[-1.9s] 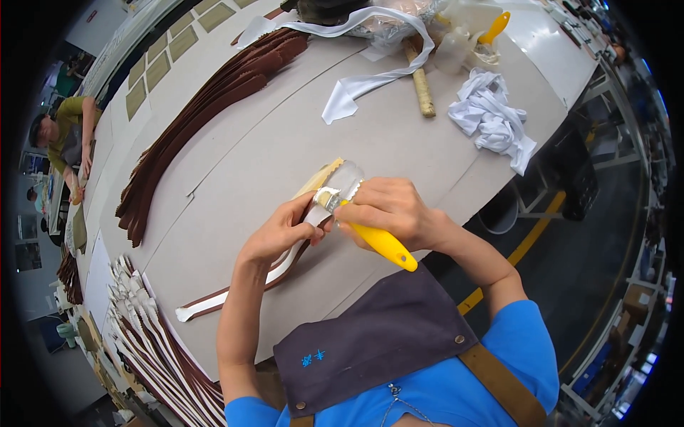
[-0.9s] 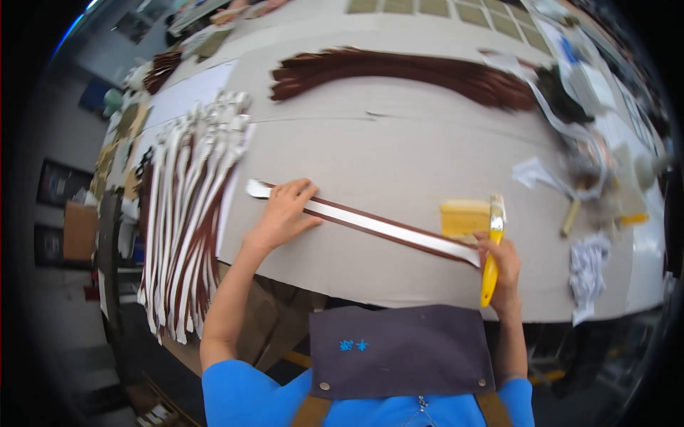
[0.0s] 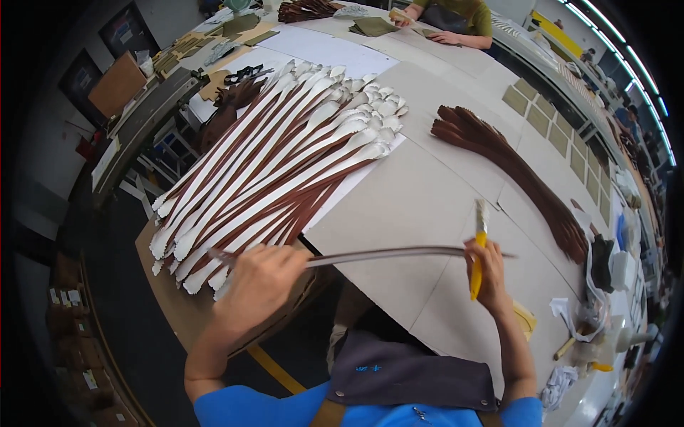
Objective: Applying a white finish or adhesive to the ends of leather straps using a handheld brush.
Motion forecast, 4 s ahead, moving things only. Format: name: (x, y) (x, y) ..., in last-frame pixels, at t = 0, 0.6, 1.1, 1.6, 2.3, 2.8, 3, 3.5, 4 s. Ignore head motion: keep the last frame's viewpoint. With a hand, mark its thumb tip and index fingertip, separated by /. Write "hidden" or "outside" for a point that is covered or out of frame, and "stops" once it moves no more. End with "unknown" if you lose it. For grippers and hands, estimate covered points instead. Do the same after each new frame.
yellow-handled brush: (479, 249) (333, 137) (553, 330) (537, 423) (588, 378) (592, 376) (584, 380) (576, 391) (569, 393)
brown and white leather strap: (369, 254) (266, 169) hidden hidden hidden hidden hidden hidden hidden
brown and white leather strap: hidden hidden hidden (538, 199) (523, 217) (501, 270) (502, 274) (529, 297) (532, 315)
left hand: (298, 266)/(300, 260) (210, 216)/(210, 208) (503, 276)/(503, 274) (547, 229)/(552, 219) (527, 241)/(544, 238) (497, 310)/(513, 291) (512, 307)/(509, 295) (551, 314)/(541, 314) (559, 326)/(545, 331)
right hand: (467, 255)/(468, 246) (329, 149)/(325, 139) (543, 327)/(548, 327) (543, 415)/(544, 416) (590, 372)/(589, 372) (592, 367)/(589, 368) (586, 375)/(585, 374) (582, 388)/(579, 385) (569, 385)/(574, 385)

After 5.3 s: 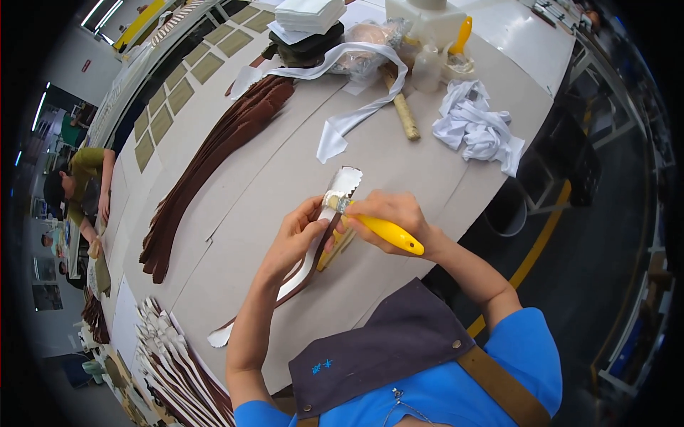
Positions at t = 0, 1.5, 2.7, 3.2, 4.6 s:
yellow-handled brush: (374, 224) (393, 223) (398, 208) (342, 212) (331, 201)
brown and white leather strap: (299, 278) (294, 284) (285, 298) (276, 300) (276, 300)
left hand: (326, 221)/(337, 202) (327, 230)/(334, 219) (326, 234)/(329, 244) (327, 245)/(326, 245) (317, 262)/(324, 243)
right hand: (354, 223)/(353, 210) (372, 221)/(374, 212) (373, 211)/(374, 200) (329, 223)/(341, 216) (318, 214)/(331, 210)

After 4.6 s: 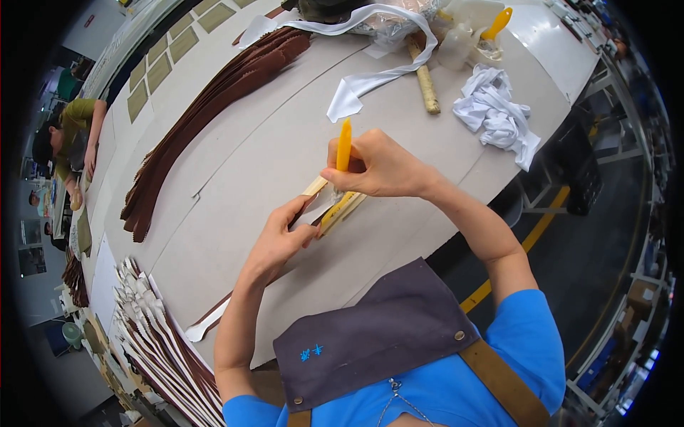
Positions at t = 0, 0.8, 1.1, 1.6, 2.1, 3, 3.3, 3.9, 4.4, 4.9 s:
yellow-handled brush: (343, 162) (383, 167) (376, 171) (484, 120) (544, 82) (491, 38) (503, 57) (520, 72) (412, 171) (369, 194)
brown and white leather strap: (267, 267) (272, 270) (268, 269) (264, 228) (270, 212) (285, 252) (285, 251) (275, 233) stops
left hand: (317, 229)/(325, 209) (314, 236)/(323, 220) (316, 237)/(324, 222) (279, 155)/(295, 103) (125, 227)/(127, 219) (357, 238)/(349, 213) (360, 228)/(354, 204) (325, 165)/(331, 170) (323, 146)/(344, 150) (311, 169)/(337, 152)
right hand: (327, 174)/(341, 172) (356, 176)/(366, 175) (352, 178)/(364, 177) (475, 111)/(469, 118) (541, 70)/(533, 73) (482, 32)/(485, 39) (494, 51)/(494, 53) (522, 63)/(514, 69) (393, 168)/(391, 151) (356, 191)/(355, 177)

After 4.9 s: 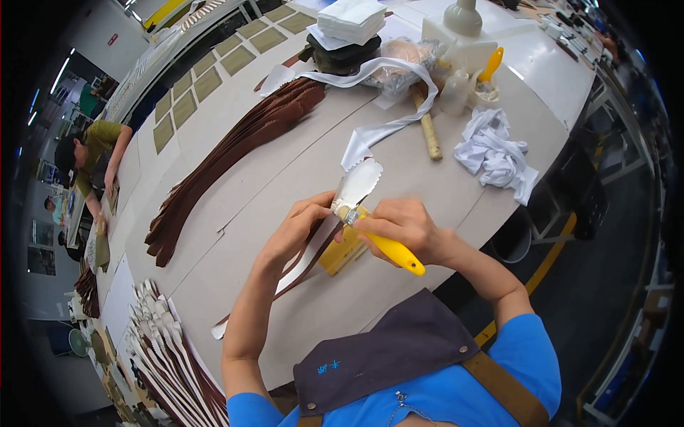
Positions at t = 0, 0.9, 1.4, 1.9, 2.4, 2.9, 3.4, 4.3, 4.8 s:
yellow-handled brush: (376, 237) (407, 208) (391, 213) (411, 195) (400, 195) (374, 204) (347, 206) (387, 187) (390, 210)
brown and white leather strap: (297, 269) (299, 277) (299, 284) (298, 286) (295, 287) (290, 290) (287, 296) (295, 296) (291, 301)
left hand: (327, 214)/(350, 199) (342, 220)/(351, 211) (337, 227)/(347, 216) (333, 232)/(342, 224) (341, 236)/(343, 233) (343, 241)/(346, 233) (336, 247)/(343, 230) (324, 257)/(337, 238) (322, 261)/(336, 242)
right hand: (365, 234)/(364, 223) (390, 206)/(391, 194) (380, 213)/(382, 202) (397, 196)/(397, 186) (385, 202)/(392, 200) (365, 215)/(372, 211) (344, 216)/(353, 212) (376, 199)/(385, 197) (371, 221)/(378, 218)

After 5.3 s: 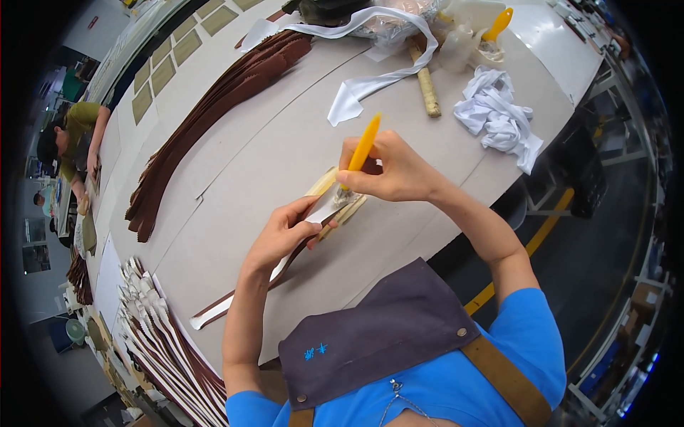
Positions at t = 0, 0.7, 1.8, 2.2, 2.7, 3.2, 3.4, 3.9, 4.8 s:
yellow-handled brush: (357, 160) (379, 162) (342, 230) (334, 235) (131, 326) (172, 325) (222, 223) (487, 107) (500, 42)
brown and white leather strap: (274, 272) (278, 271) (259, 288) (256, 302) (167, 387) (168, 378) hidden hidden hidden
brown and white leather strap: hidden hidden hidden hidden hidden hidden hidden (210, 124) (236, 218)
left hand: (318, 227)/(331, 203) (315, 233)/(334, 211) (241, 310)/(220, 298) (234, 328)/(229, 330) (192, 425)/(190, 424) (180, 408)/(178, 405) (158, 313)/(164, 306) (242, 109)/(231, 93) (295, 193)/(292, 173)
right hand: (341, 182)/(352, 180) (365, 177)/(376, 175) (350, 252)/(338, 246) (342, 246)/(327, 250) (150, 323)/(143, 334) (183, 321)/(177, 329) (228, 237)/(217, 234) (475, 102)/(477, 91) (489, 39)/(490, 43)

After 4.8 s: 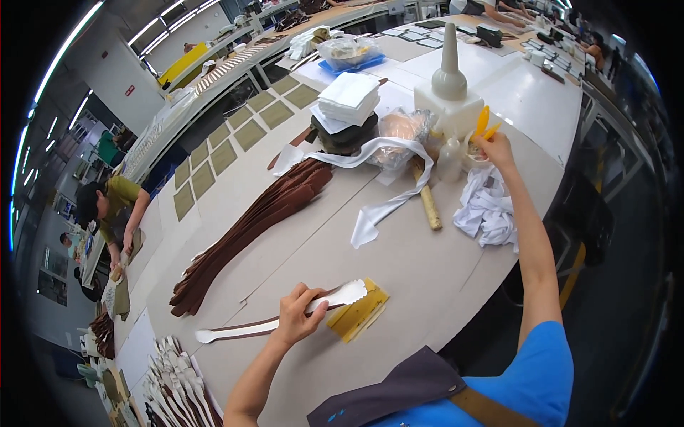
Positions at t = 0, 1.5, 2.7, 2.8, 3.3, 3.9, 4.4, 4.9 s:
yellow-handled brush: (486, 137) (399, 286) (410, 290) (406, 281) (444, 267) (380, 271) (374, 264) (381, 261)
brown and white leather strap: (280, 322) (323, 323) (326, 333) (326, 333) (318, 341) (311, 345) (307, 346) (313, 348)
left hand: (327, 305)/(324, 289) (356, 262)/(367, 272) (358, 284)/(365, 284) (357, 285)/(364, 283) (357, 292)/(358, 289) (362, 304)/(361, 304) (349, 318)/(360, 297) (350, 321)/(358, 303)
right hand: (477, 137)/(478, 141) (387, 284)/(385, 274) (397, 288)/(396, 281) (394, 282)/(394, 274) (421, 271)/(420, 268) (373, 281)/(381, 278) (360, 281)/(367, 280) (371, 276)/(379, 275)

